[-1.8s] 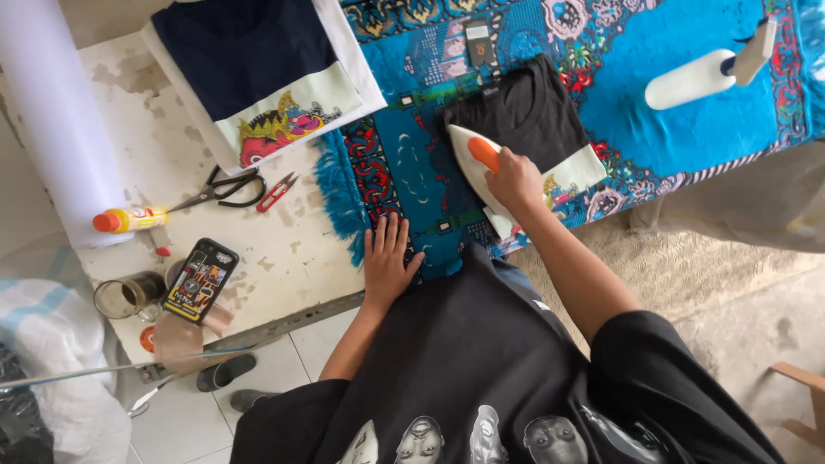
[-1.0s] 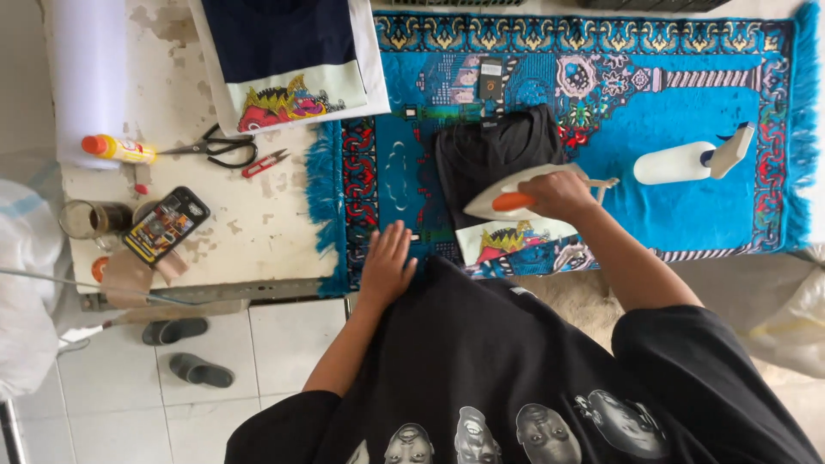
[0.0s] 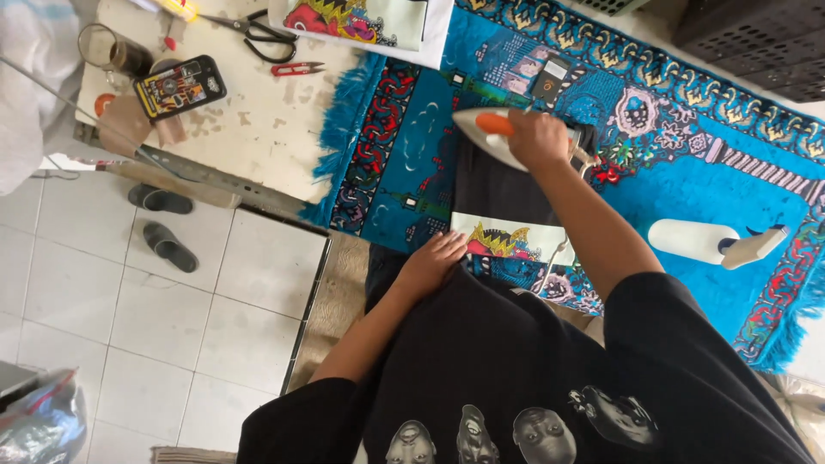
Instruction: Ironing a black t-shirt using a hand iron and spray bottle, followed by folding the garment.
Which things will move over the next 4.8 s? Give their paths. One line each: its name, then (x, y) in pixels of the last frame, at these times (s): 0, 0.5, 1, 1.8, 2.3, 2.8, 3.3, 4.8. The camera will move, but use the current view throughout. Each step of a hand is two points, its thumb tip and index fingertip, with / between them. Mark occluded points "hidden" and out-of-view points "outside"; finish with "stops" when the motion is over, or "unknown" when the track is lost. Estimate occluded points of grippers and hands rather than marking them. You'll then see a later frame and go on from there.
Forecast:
white iron with orange handle: (509, 135) (516, 191) (496, 152) (575, 163) (551, 191) (548, 179) (536, 178) (614, 144)
left hand: (456, 266)/(471, 245) (438, 254)/(440, 229) (443, 266)/(454, 239) (443, 243)/(448, 224) (489, 141)/(496, 141) (478, 134)/(483, 120) (476, 117)/(476, 112) (381, 256)/(376, 248)
right hand: (513, 132)/(516, 128) (522, 199)/(518, 190) (500, 150)/(501, 144) (582, 175)/(595, 165) (560, 198)/(558, 186) (559, 183)/(557, 176) (539, 183)/(544, 175) (628, 142)/(639, 139)

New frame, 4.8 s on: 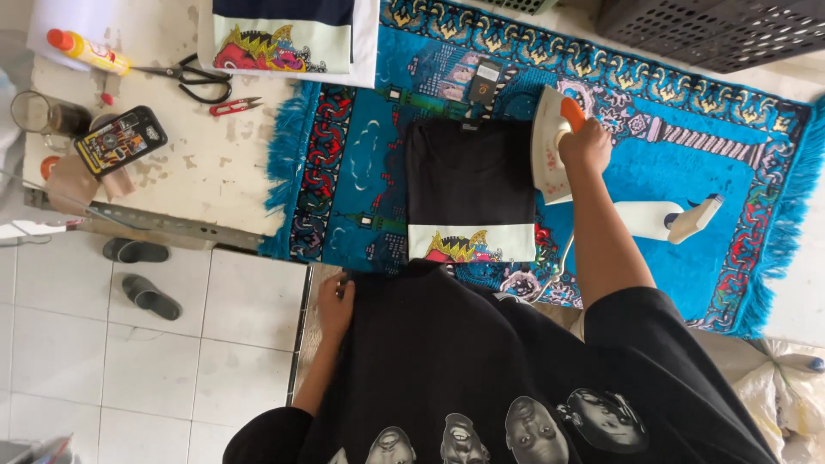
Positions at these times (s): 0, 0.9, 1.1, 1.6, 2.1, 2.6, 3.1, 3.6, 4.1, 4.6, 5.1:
white iron with orange handle: (559, 142) (572, 150) (553, 161) (452, 160) (452, 193) (438, 194) (551, 189) (571, 170) (501, 258) (414, 293) (454, 267)
left hand: (351, 280)/(345, 273) (335, 319)/(338, 312) (337, 324)/(337, 322) (332, 325)/(333, 318) (312, 325)/(308, 325) (306, 307)/(303, 308) (325, 314)/(322, 315) (322, 310)/(322, 309) (305, 307)/(303, 307) (281, 289)/(280, 289) (272, 284)/(270, 283)
right hand: (571, 138)/(582, 133) (577, 146)/(596, 136) (563, 167)/(570, 148) (458, 158)/(454, 148) (457, 196)/(454, 189) (444, 195)/(440, 189) (559, 191)/(569, 175) (585, 173)/(600, 161) (507, 258)/(524, 258) (410, 305)/(425, 298) (457, 280)/(473, 273)

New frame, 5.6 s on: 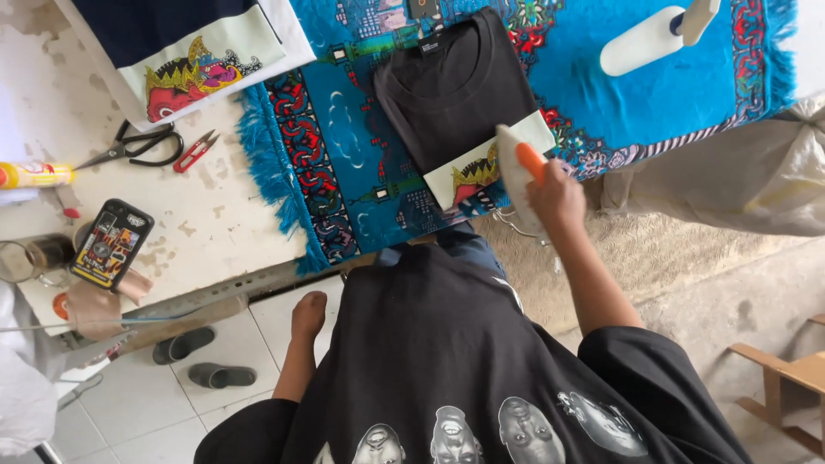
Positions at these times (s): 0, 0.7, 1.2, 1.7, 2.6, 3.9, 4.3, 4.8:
white iron with orange handle: (528, 177) (530, 93) (531, 57) (519, 34) (462, 85) (630, 123) stops
folded black t-shirt with colorful print: (464, 110) (464, 110) (464, 110) (464, 110) (464, 110) (469, 110) (469, 109) (438, 159)
black hang tag: (424, 5) (424, 5) (424, 5) (424, 5) (424, 5) (424, 5) (424, 5) (420, 31)
left hand: (322, 293)/(324, 294) (356, 309)/(354, 309) (401, 294)/(403, 289) (372, 282)/(372, 281) (366, 281)/(363, 288) (447, 158)/(417, 165) (454, 166)/(432, 168) (404, 206)/(391, 195)
right hand: (533, 186)/(549, 174) (536, 90)/(548, 82) (537, 59)/(543, 42) (512, 20)/outside (458, 82)/(481, 63) (605, 144)/(656, 135) (544, 155)/(557, 145) (501, 178)/(510, 177)

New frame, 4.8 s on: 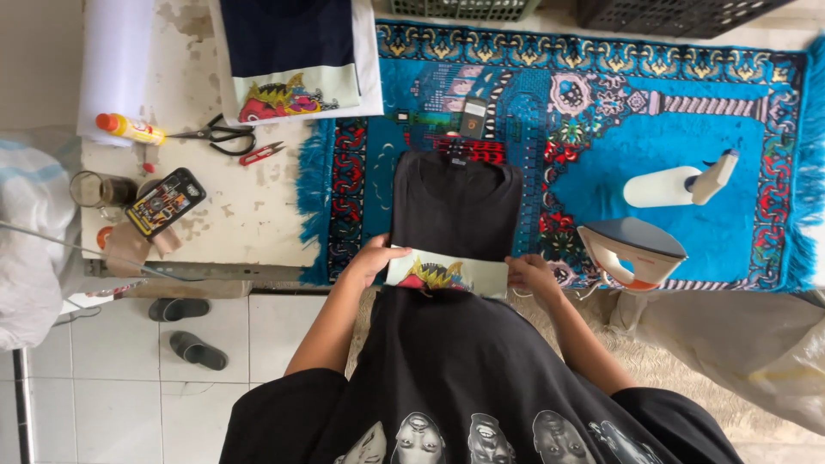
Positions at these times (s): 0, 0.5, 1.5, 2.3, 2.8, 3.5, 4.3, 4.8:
folded black t-shirt with colorful print: (454, 224) (457, 229) (433, 209) (432, 206) (435, 207) (436, 207) (273, 12) (290, 37)
black hang tag: (473, 119) (472, 125) (457, 134) (455, 134) (424, 209) (423, 210) (256, 18) (278, 34)
left hand: (410, 254)/(403, 241) (410, 222)/(411, 216) (386, 211)/(387, 210) (385, 211)/(388, 209) (385, 211)/(388, 209) (385, 223)/(379, 202) (218, 42)/(209, 20) (239, 74)/(236, 73)
right hand: (506, 260)/(515, 262) (488, 235)/(498, 240) (451, 141)/(453, 117) (441, 140)/(457, 118) (457, 241)/(454, 234) (470, 214)/(479, 214) (332, 15)/(332, 11) (349, 49)/(355, 40)

